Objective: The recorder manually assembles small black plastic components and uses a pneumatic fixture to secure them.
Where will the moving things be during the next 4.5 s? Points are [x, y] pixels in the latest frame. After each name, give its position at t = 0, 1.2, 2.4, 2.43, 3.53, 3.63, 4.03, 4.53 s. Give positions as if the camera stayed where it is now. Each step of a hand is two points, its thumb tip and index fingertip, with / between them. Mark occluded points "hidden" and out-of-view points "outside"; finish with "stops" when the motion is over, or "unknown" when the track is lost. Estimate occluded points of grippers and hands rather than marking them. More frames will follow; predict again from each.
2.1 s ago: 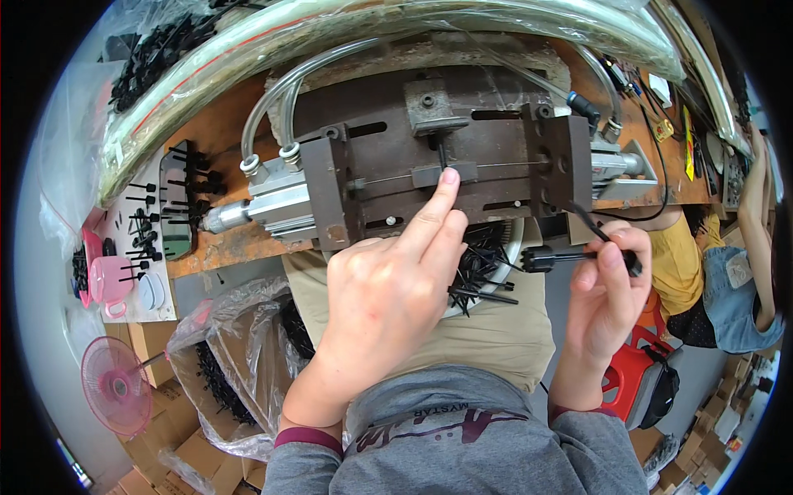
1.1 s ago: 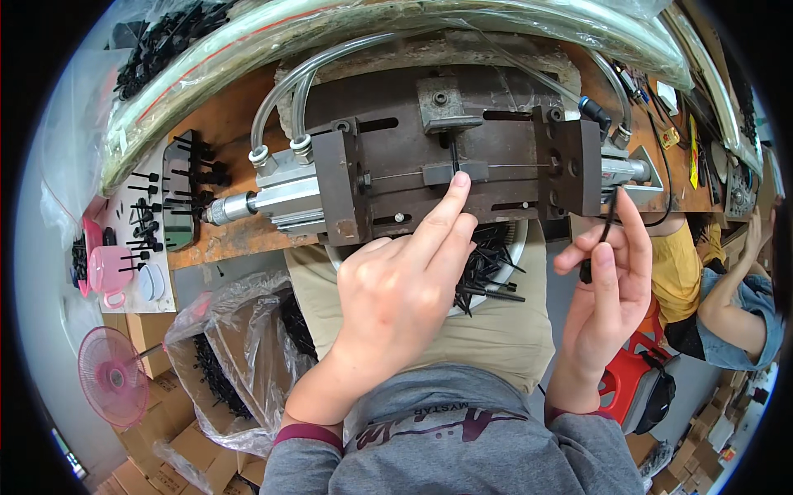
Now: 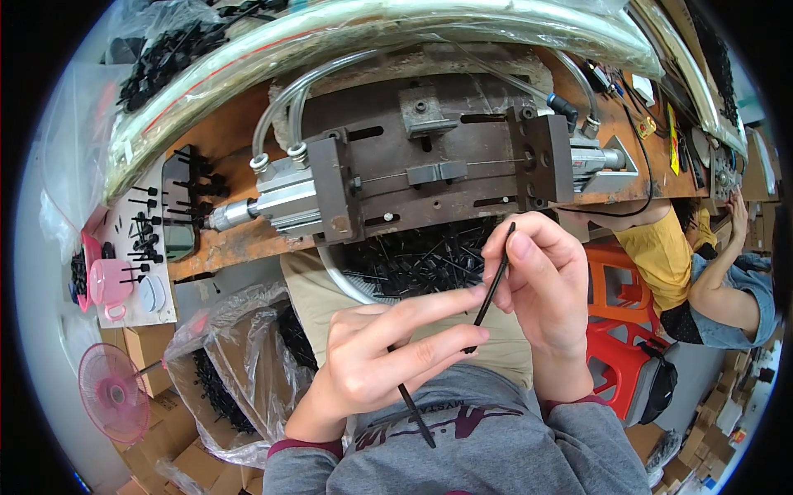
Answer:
black plastic stem with cap: [411, 408] [116, 295] hidden hidden hidden hidden hidden hidden
black plastic stem with cap: [493, 287] hidden [197, 356] [212, 357] [325, 342] [323, 337] hidden hidden
small bunch of black plastic stems: hidden hidden [377, 354] [372, 356] hidden hidden [408, 340] hidden
left hand: [469, 351]/[478, 329] [134, 299]/[116, 298] [170, 340]/[192, 315] [183, 340]/[212, 317] [327, 354]/[344, 349] [324, 353]/[339, 350] unknown
right hand: [519, 236]/[495, 234] [241, 214]/[224, 202] [377, 338]/[365, 332] [370, 338]/[358, 331] [308, 293]/[287, 292] [311, 292]/[289, 285] [395, 291]/[380, 282] [310, 377]/[301, 338]

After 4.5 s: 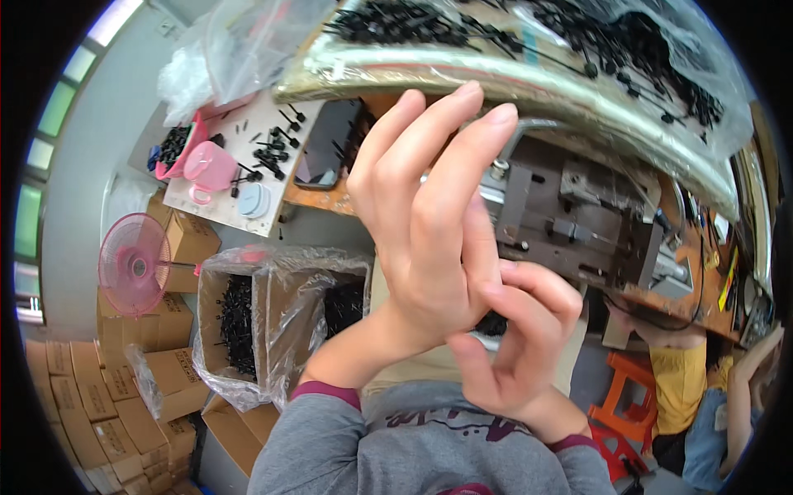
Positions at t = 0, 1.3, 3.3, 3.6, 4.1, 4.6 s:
left hand: [458, 169]/[457, 95] [448, 223]/[365, 165] [552, 300]/[566, 276] [553, 285]/[562, 267] [555, 287]/[564, 271] [564, 320]/[588, 290]
right hand: [449, 329]/[493, 289] [419, 364]/[469, 353] [680, 124]/[685, 121] [682, 130]/[684, 121] [701, 111]/[701, 108] [619, 271]/[625, 225]

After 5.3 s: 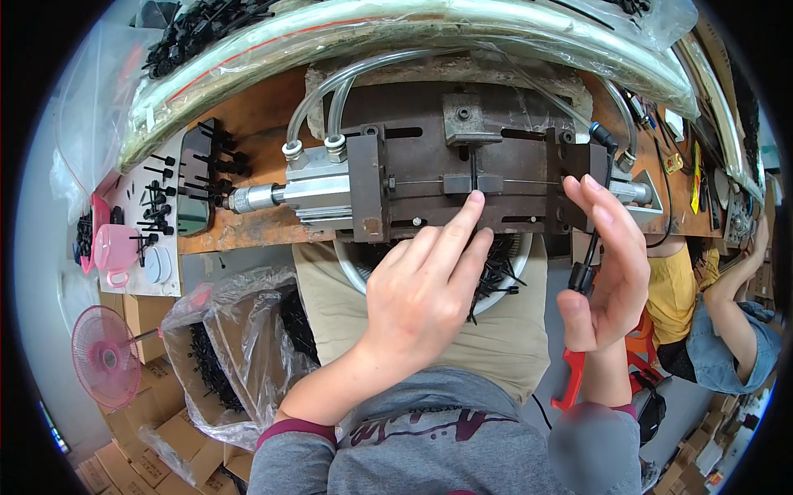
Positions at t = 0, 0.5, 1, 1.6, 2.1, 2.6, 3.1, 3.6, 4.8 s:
black plastic stem with cap: [589, 254] [523, 228] [474, 182] [467, 215] hidden hidden hidden hidden hidden
black plastic stem with cap: hidden hidden hidden hidden hidden hidden hidden outside [480, 182]
left hand: [472, 261]/[475, 236] [469, 258]/[474, 232] [443, 333]/[452, 310] [454, 340]/[453, 310] [440, 342]/[434, 319] [451, 341]/[446, 322] [360, 88]/[360, 38] outside [472, 265]/[475, 243]
right hand: [542, 290]/[592, 214] [513, 290]/[522, 270] [490, 270]/[487, 245] [481, 191]/[500, 161] outside outside outside outside unknown

